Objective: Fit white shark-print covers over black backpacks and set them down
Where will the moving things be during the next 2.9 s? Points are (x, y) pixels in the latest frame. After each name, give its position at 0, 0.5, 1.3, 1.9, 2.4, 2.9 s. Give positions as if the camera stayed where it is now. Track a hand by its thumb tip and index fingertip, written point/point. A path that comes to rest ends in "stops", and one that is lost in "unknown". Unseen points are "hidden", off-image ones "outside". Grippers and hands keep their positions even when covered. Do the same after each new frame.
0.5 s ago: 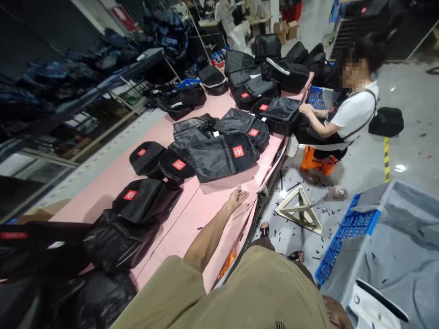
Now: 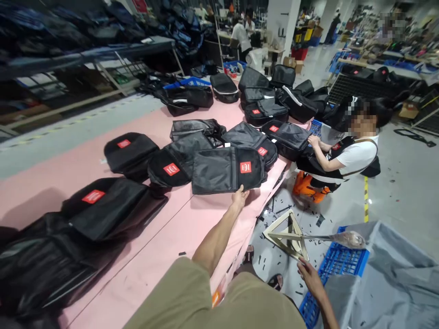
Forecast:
white New York shark backpack with black lining: (228, 170) (250, 212) (248, 211) (247, 218) (273, 235) (322, 274)
left hand: (245, 182)/(245, 185) (245, 229)/(246, 235) (219, 212)/(216, 202) (210, 212)/(207, 203) (256, 207)/(256, 201) (315, 242)/(320, 216)
right hand: (299, 262)/(297, 259) (285, 204)/(280, 207) (279, 212)/(276, 226) (286, 221)/(284, 236) (275, 219)/(274, 202) (338, 252)/(331, 256)

